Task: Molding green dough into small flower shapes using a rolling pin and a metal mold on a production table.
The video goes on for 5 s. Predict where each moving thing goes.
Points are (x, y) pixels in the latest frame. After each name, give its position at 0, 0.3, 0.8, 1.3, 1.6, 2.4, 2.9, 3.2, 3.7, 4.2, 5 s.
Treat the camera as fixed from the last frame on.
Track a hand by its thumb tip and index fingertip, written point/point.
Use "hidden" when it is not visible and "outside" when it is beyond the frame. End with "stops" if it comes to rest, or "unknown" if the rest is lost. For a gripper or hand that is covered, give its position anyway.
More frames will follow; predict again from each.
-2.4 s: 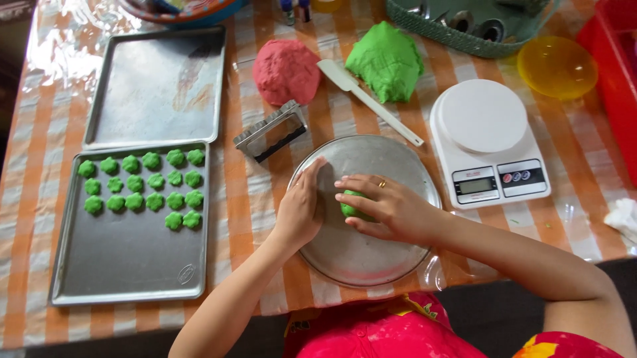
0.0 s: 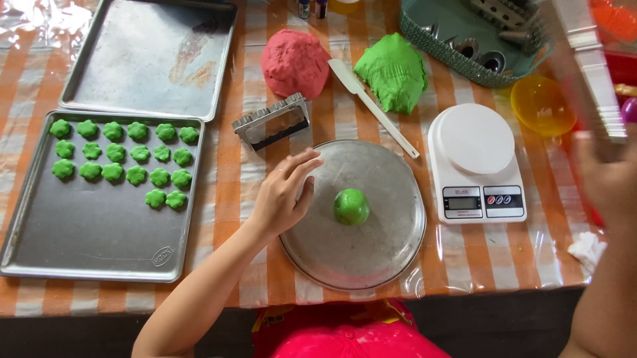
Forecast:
steel rolling pin: hidden (375, 178) (354, 213) (358, 214) (360, 214) (395, 212) (344, 206) (351, 200) (348, 201) (349, 204) (355, 212)
left hand: (312, 180)/(322, 164) (378, 220)/(401, 203) (350, 203)/(340, 208) (340, 208)/(325, 210) (332, 210)/(316, 208) (349, 237)/(323, 235) (320, 215)/(287, 222) (329, 212)/(293, 208) (326, 212)/(292, 205) (326, 216)/(295, 206) (311, 221)/(303, 204)

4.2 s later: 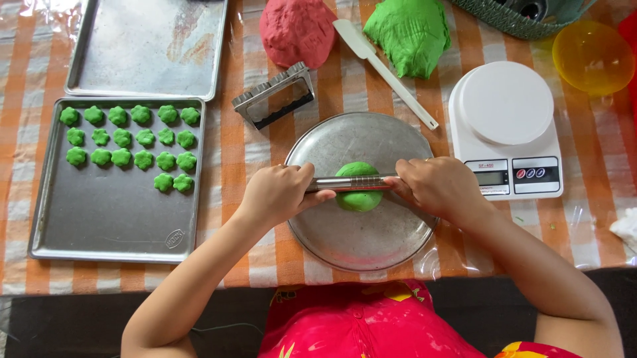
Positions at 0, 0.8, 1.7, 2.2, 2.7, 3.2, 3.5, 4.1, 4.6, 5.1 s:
steel rolling pin: (356, 183) (364, 190) (366, 199) (370, 204) (360, 205) (363, 206) (364, 212) (364, 220) (366, 221) (366, 211)
left hand: (331, 196)/(299, 186) (317, 201)/(308, 184) (315, 237)/(315, 196) (311, 243)/(316, 205) (307, 211)/(299, 193) (318, 210)/(307, 202) (316, 217)/(318, 201) (307, 222)/(311, 221) (308, 227)/(311, 225) (319, 208)/(303, 204)
right hand: (386, 179)/(412, 184) (388, 201)/(407, 180) (408, 207)/(409, 190) (410, 217)/(409, 201) (408, 212)/(426, 192) (408, 208)/(427, 205) (406, 220)/(418, 204) (408, 233)/(416, 211) (407, 236)/(414, 216) (407, 207)/(427, 212)

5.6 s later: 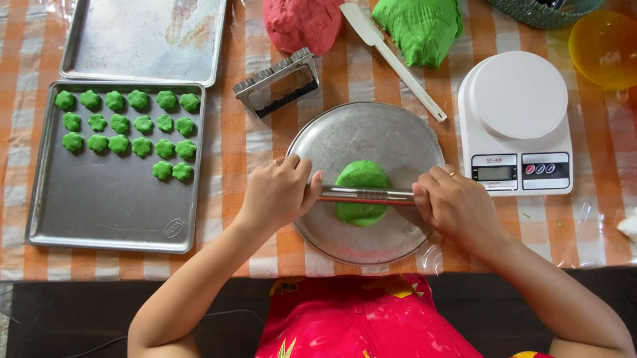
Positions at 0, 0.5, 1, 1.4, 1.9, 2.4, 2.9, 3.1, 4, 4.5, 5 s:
steel rolling pin: (370, 196) (369, 185) (369, 177) (368, 176) (368, 173) (368, 167) (367, 161) (369, 160) (369, 151) (368, 144) (368, 137)
left hand: (318, 176)/(302, 183) (324, 181)/(308, 187) (325, 167)/(313, 183) (334, 167)/(321, 170) (342, 160)/(326, 168) (344, 153)/(334, 157) (344, 150)/(329, 156) (343, 146)/(329, 158) (349, 144)/(332, 144) (344, 129)/(336, 130) (339, 112)/(335, 116)
right hand: (414, 190)/(427, 197) (399, 180)/(419, 181) (396, 159)/(415, 173) (388, 163)/(408, 177) (381, 164)/(401, 173) (375, 160)/(397, 165) (379, 144)/(399, 159) (381, 150)/(401, 156) (385, 136)/(405, 148) (383, 127)/(406, 146) (382, 123)/(402, 128)

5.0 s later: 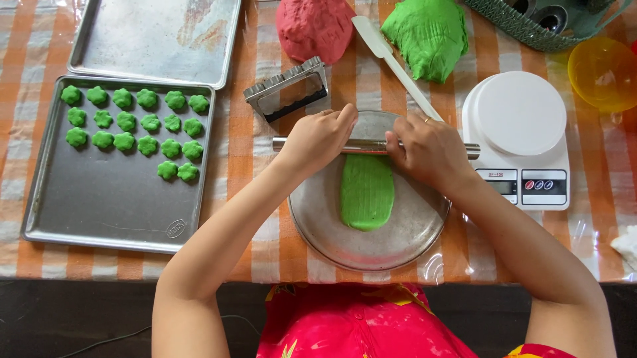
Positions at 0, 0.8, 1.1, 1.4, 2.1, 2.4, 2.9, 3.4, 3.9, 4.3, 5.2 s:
steel rolling pin: (375, 147) (375, 153) (375, 153) (373, 156) (372, 163) (372, 166) (373, 173) (373, 175) (373, 182) (374, 186) (374, 190)
left hand: (349, 122)/(344, 125) (344, 151)/(342, 125) (340, 162)/(339, 145) (339, 163)/(338, 151) (329, 167)/(327, 154) (324, 170)/(309, 153) (324, 187)/(319, 155) (325, 182)/(313, 163) (328, 216)/(325, 171) (311, 200)/(321, 179) (326, 188)/(313, 177)
right hand: (389, 135)/(408, 140) (384, 163)/(395, 143) (391, 165)/(397, 148) (395, 165)/(420, 156) (403, 159)/(434, 172) (406, 169)/(429, 167) (407, 185)/(418, 164) (405, 191)/(421, 167) (412, 193)/(416, 170) (420, 198)/(415, 176) (423, 193)/(432, 186)

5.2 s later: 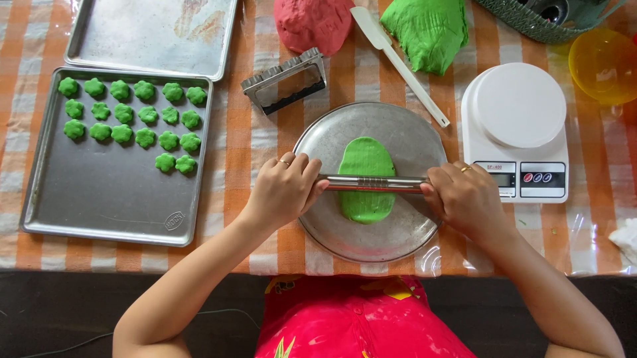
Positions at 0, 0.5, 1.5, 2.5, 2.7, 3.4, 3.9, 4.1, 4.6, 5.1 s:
steel rolling pin: (372, 184) (371, 191) (372, 200) (372, 209) (373, 209) (373, 216) (374, 217) (374, 217) (372, 222) (372, 226)
left hand: (325, 182)/(312, 170) (323, 197)/(316, 163) (320, 202)/(306, 193) (326, 228)/(322, 193) (318, 206)/(298, 201) (316, 220)/(300, 206) (318, 229)/(303, 203) (319, 210)/(297, 212) (321, 228)/(295, 218) (319, 243)/(300, 212)
right hand: (421, 187)/(431, 180) (419, 203)/(424, 176) (424, 204)/(437, 197) (421, 223)/(430, 203) (429, 206)/(447, 221) (433, 225)/(445, 216) (425, 225)/(443, 220) (425, 209)/(447, 235) (424, 227)/(442, 224) (422, 240)/(435, 223)

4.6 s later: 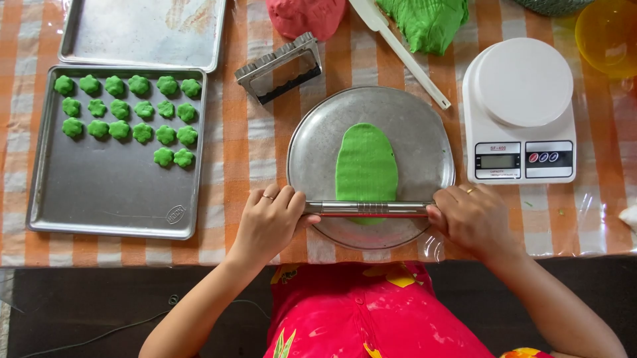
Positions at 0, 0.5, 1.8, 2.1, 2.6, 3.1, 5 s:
steel rolling pin: (371, 209) (371, 213) (373, 226) (373, 226) (379, 238) (469, 152) hidden
round metal plate: (370, 168) (370, 168) (370, 168) (370, 168) (370, 168) (370, 170) (351, 154)
left hand: (319, 217)/(293, 208) (318, 232)/(298, 202) (283, 229)/(313, 210) (307, 236)/(313, 214) (296, 229)/(312, 229) (319, 244)/(325, 158) (330, 239)/(315, 183)
right hand: (425, 212)/(443, 209) (422, 225)/(436, 208) (418, 242)/(432, 221) (420, 239)/(432, 218) (432, 242)/(437, 237) (500, 223)/(530, 205) unknown

